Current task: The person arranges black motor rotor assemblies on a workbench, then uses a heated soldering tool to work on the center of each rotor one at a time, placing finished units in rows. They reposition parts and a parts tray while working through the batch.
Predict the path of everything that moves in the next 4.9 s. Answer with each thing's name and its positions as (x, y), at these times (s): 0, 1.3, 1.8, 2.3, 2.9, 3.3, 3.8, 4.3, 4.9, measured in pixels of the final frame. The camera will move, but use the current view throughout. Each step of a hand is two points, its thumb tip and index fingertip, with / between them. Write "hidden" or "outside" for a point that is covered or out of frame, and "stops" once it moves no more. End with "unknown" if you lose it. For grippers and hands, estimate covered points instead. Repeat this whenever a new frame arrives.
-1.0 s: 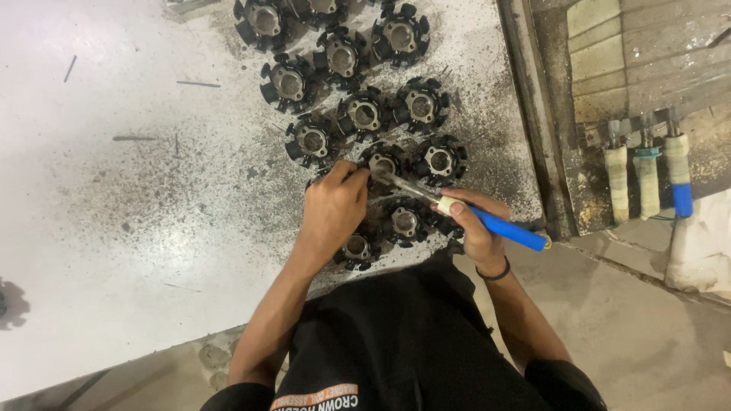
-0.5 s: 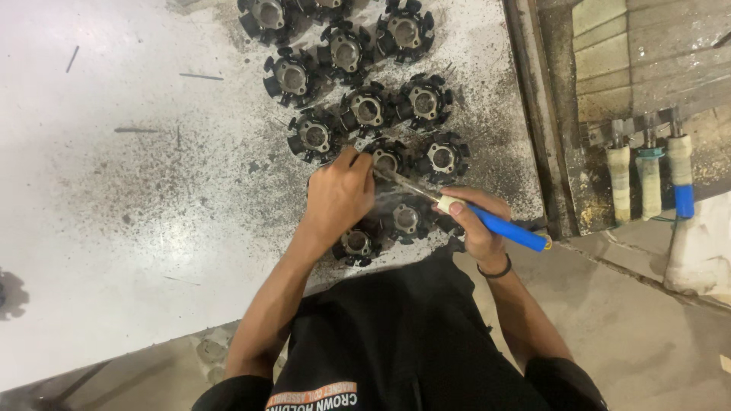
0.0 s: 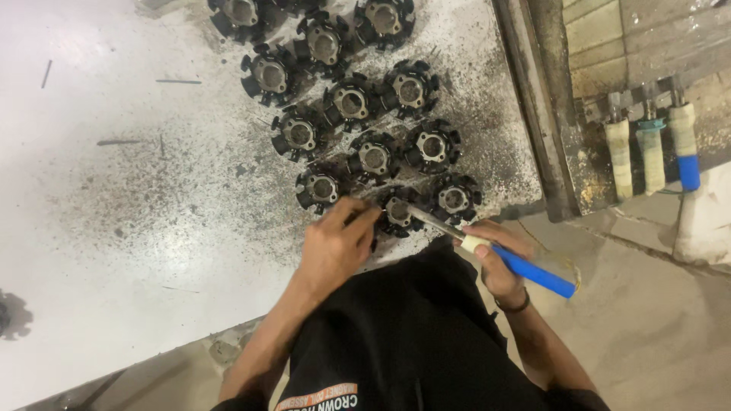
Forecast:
blue-handled soldering iron: (491, 250) (489, 258) (493, 266) (541, 245) (538, 263) (532, 265) (531, 274) (536, 263) (529, 274)
left hand: (365, 219)/(372, 206) (380, 231)/(383, 218) (377, 226)/(381, 215) (423, 214)/(442, 196) (421, 215)/(438, 198) (429, 223)/(434, 209) stops
right hand: (480, 247)/(468, 225) (479, 254)/(465, 238) (483, 256)/(470, 239) (532, 238)/(525, 226) (521, 251)/(513, 243) (513, 250)/(504, 243) (508, 250)/(503, 249) (515, 248)/(510, 245) (507, 256)/(504, 253)

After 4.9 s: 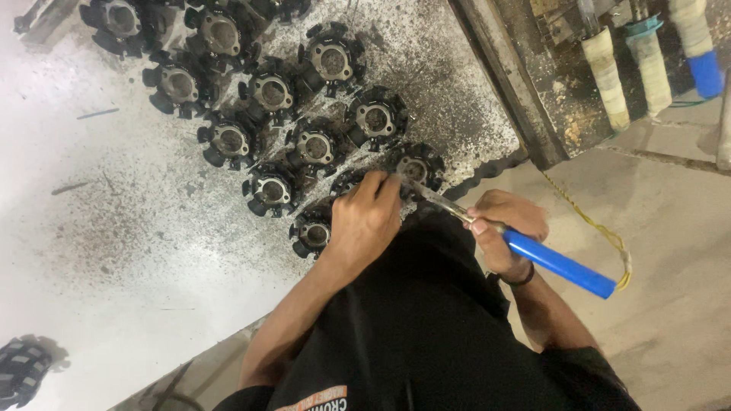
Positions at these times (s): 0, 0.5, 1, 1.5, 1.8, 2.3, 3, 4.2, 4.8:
blue-handled soldering iron: (506, 236) (493, 170) (483, 152) (487, 124) (488, 126) (489, 125) (495, 130) (501, 64) (440, 60)
left hand: (393, 194)/(395, 180) (340, 151)/(344, 128) (356, 152)/(356, 133) (364, 147)/(361, 128) (359, 146)/(359, 130) (358, 142)/(358, 133) (357, 143)/(360, 134) (329, 154)/(337, 139) (311, 79)/(307, 61)
right hand: (479, 221)/(477, 217) (474, 156)/(469, 153) (456, 137)/(451, 135) (462, 115)/(455, 114) (463, 114)/(454, 116) (463, 116)/(455, 114) (465, 121)/(457, 118) (492, 44)/(468, 53) (414, 44)/(410, 44)

